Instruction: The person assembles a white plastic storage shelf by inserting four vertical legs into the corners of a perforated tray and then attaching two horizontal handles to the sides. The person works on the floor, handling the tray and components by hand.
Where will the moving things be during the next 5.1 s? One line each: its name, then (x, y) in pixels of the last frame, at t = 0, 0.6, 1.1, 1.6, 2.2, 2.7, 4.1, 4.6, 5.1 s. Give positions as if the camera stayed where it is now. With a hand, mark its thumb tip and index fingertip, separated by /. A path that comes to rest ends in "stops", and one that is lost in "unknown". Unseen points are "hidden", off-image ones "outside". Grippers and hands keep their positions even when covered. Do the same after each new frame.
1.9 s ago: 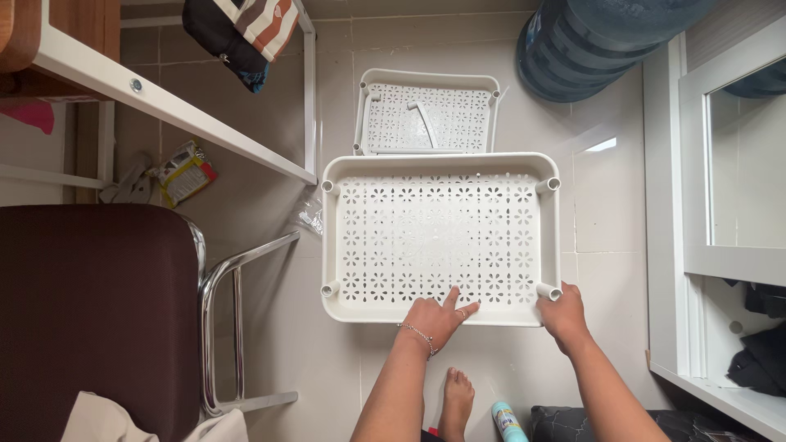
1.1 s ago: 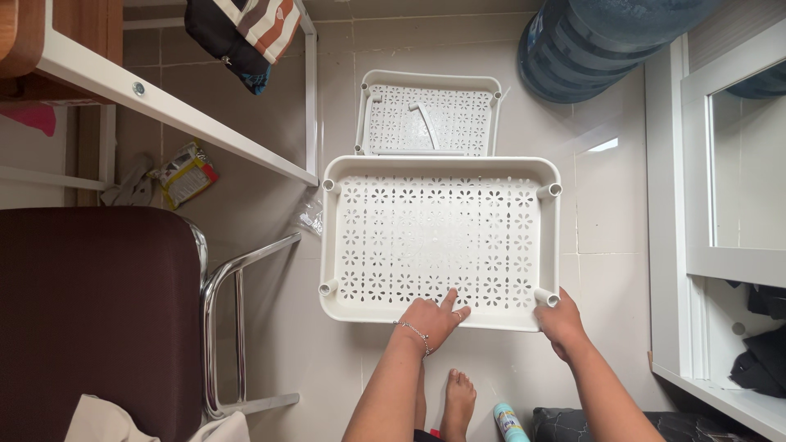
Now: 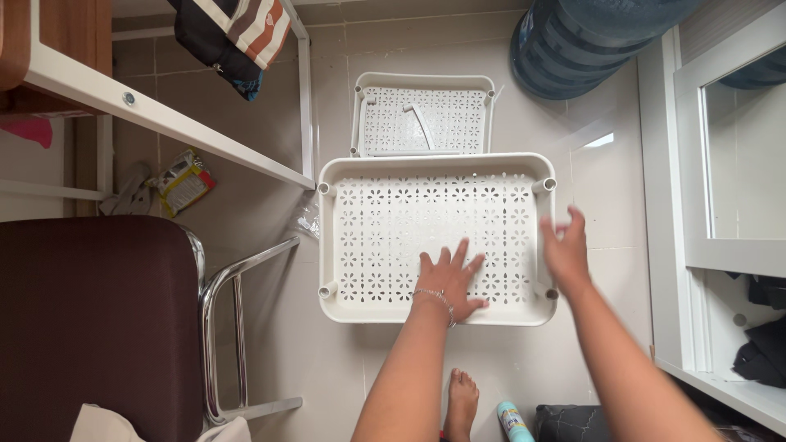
white perforated tray shelf assembly: (436, 239) (435, 237) (437, 243) (437, 239) (435, 243) (437, 244) (460, 234) (461, 228) (467, 232)
left hand: (485, 305)/(482, 254) (477, 273)/(478, 223) (483, 258)/(496, 194) (483, 234)/(506, 175) (482, 239)/(501, 176) (487, 249)/(504, 177) (336, 180)/(352, 184) (337, 181)/(349, 184) (343, 186)/(352, 188)
right hand: (543, 220)/(573, 208) (538, 173)/(532, 185) (535, 178)/(536, 193) (534, 178)/(533, 185) (531, 180)/(532, 184) (536, 176)/(538, 178) (334, 174)/(330, 169) stops

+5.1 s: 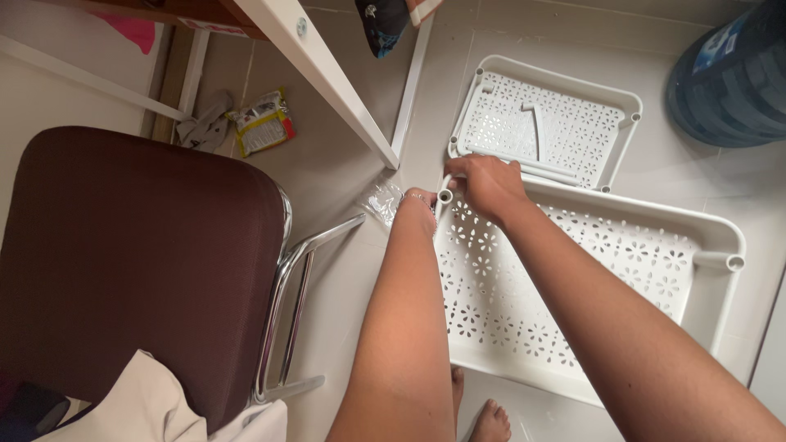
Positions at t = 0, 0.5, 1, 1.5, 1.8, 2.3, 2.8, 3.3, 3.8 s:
white perforated tray shelf assembly: (570, 285) (568, 287) (568, 287) (567, 271) (569, 269) (572, 267) (575, 270) (573, 272) (571, 277)
left hand: (433, 187)/(441, 191) (439, 188)/(446, 195) (414, 275)/(412, 281) (415, 271)/(424, 276) (412, 266)/(423, 270) (407, 267)/(420, 272) (410, 266)/(426, 269) (413, 269)/(431, 275) (415, 268)/(433, 273)
right hand: (457, 185)/(451, 177) (457, 184)/(456, 182) (443, 240)/(451, 207) (405, 284)/(419, 295) (405, 282)/(414, 300) (405, 278)/(413, 295) (408, 280)/(415, 300) stops

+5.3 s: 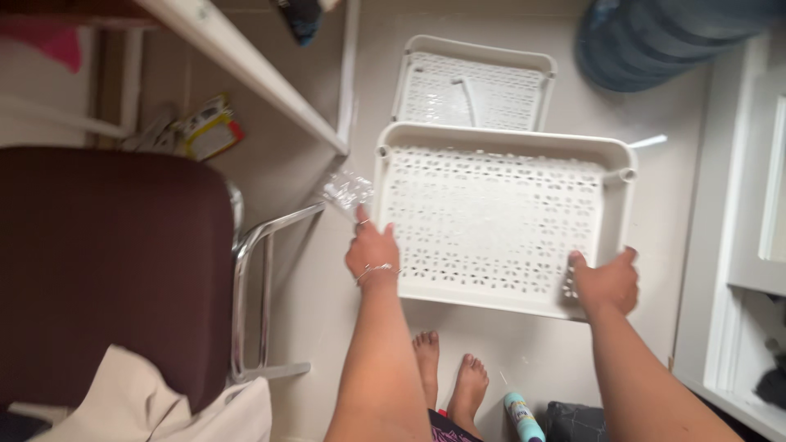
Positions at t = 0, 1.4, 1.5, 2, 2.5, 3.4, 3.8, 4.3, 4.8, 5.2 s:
white perforated tray shelf assembly: (501, 221) (477, 229) (480, 227) (487, 222) (488, 230) (488, 240) (487, 237) (481, 251) (479, 247) (482, 234)
left hand: (392, 225)/(359, 203) (405, 227)/(362, 185) (408, 223)/(365, 184) (441, 123)/(417, 124) (444, 134)/(407, 119) (444, 132)/(409, 123) (383, 108)/(383, 159) (388, 110)/(380, 159) (386, 112)/(375, 160) (395, 138)/(364, 144)
right hand: (576, 256)/(629, 250) (581, 253)/(587, 260) (582, 254)/(592, 259) (562, 150)/(589, 128) (569, 160)/(588, 149) (566, 159)/(587, 150) (576, 157)/(588, 158) (578, 171)/(589, 176) (579, 161)/(592, 166) (585, 204)/(633, 188)

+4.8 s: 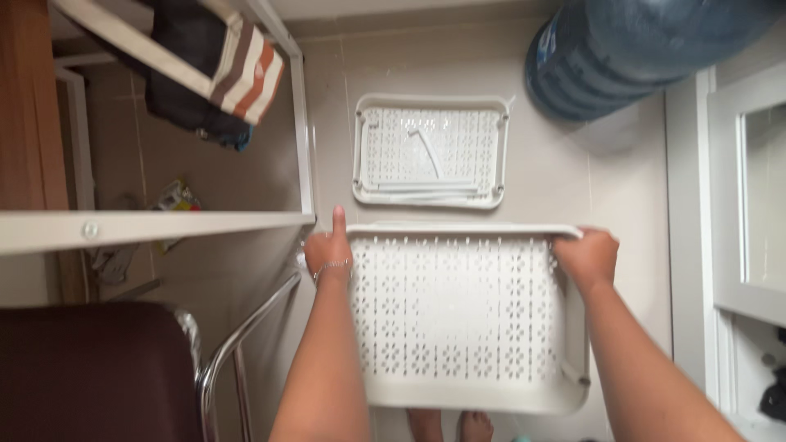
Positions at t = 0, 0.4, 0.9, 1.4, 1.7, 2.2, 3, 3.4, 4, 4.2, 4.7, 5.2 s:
white perforated tray shelf assembly: (462, 317) (463, 304) (449, 295) (445, 301) (443, 295) (455, 291) stops
loose white perforated tray: (431, 151) (431, 151) (431, 151) (431, 151) (431, 151) (431, 151) (431, 151) (431, 151) (438, 116) (434, 123) (432, 148) (432, 148)
left hand: (340, 208)/(337, 256) (351, 242)/(322, 244) (344, 317)/(337, 347) (345, 311)/(337, 339) (344, 309)/(333, 333) (356, 320)/(314, 304) (444, 238)/(431, 209) (414, 152)/(392, 136) (395, 114)/(373, 104) (393, 131)/(377, 116) (409, 198)/(407, 200) (415, 187)/(408, 176)
right hand: (551, 234)/(565, 234) (561, 284)/(609, 263) (553, 333)/(568, 354) (551, 323)/(565, 342) (551, 322)/(566, 336) (559, 332)/(591, 307) (471, 232)/(476, 209) (491, 155)/(504, 137) (490, 119)/(512, 109) (479, 131)/(499, 122) (471, 208)/(469, 187) (452, 211)/(457, 204)

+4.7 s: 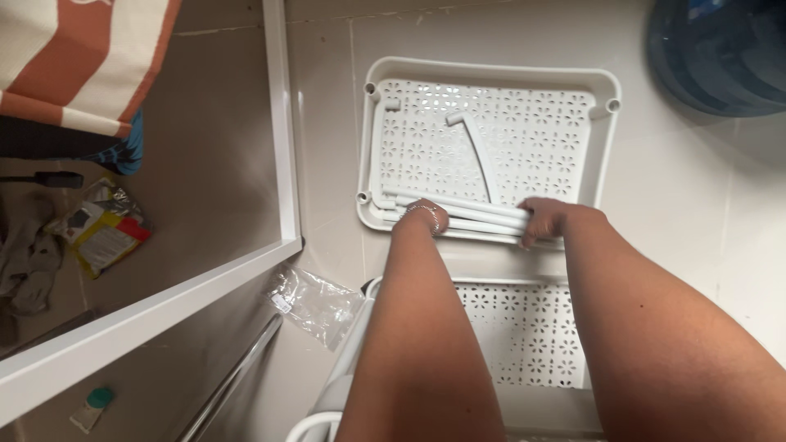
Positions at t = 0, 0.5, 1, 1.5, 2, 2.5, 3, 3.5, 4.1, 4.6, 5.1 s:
bundle of white tubes: (464, 214) (459, 214) (468, 220) (454, 179) (491, 218) (514, 439) outside outside outside outside outside
left hand: (436, 221)/(431, 222) (448, 221)/(438, 198) (449, 197)/(405, 191) (466, 131)/(452, 148) (523, 179)/(510, 181) (547, 389)/(530, 348) outside outside outside outside/(557, 436) outside/(517, 421)
right hand: (524, 248)/(520, 212) (501, 261)/(503, 238) (504, 251)/(515, 248) (518, 266)/(515, 255) (533, 345)/(522, 293) outside/(554, 372) outside outside outside outside outside

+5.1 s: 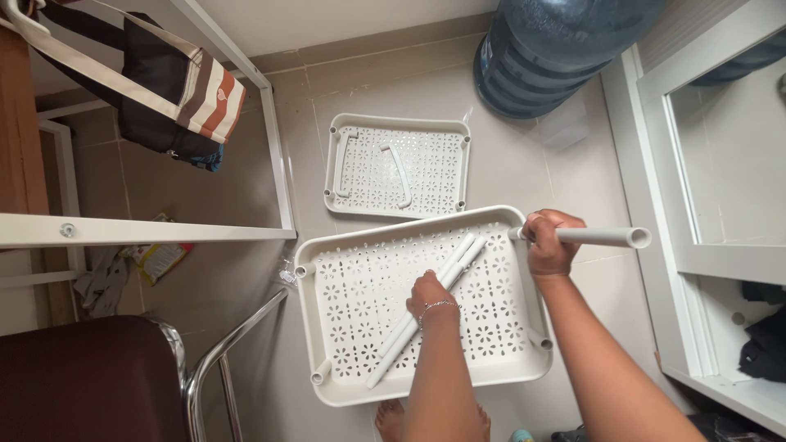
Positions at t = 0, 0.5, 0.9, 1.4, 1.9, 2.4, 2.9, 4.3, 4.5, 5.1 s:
bundle of white tubes: (430, 303) (427, 305) (429, 302) (438, 298) (474, 284) (475, 286) (446, 319) (548, 331) (550, 331) (516, 339)
white plastic tube leg: (582, 236) (576, 233) (581, 232) (560, 241) stops
white plastic tube leg: hidden hidden hidden hidden hidden (526, 311) (613, 370) (571, 380) (581, 390) (576, 390)
left hand: (442, 298)/(436, 286) (450, 299)/(437, 287) (452, 300)/(438, 288) (465, 307)/(442, 290) (482, 310)/(463, 292) (485, 303)/(477, 282) (456, 316)/(463, 300) (548, 358)/(562, 349) (547, 358)/(555, 346) (536, 347)/(550, 335)
right hand: (537, 219)/(530, 238) (533, 215)/(529, 238) (539, 212)/(543, 239) (534, 254)/(586, 233) (452, 351)/(454, 322) (492, 338)/(498, 326) (574, 333)/(571, 364) (559, 348)/(551, 349) (563, 356)/(556, 357) (548, 365)/(553, 378)

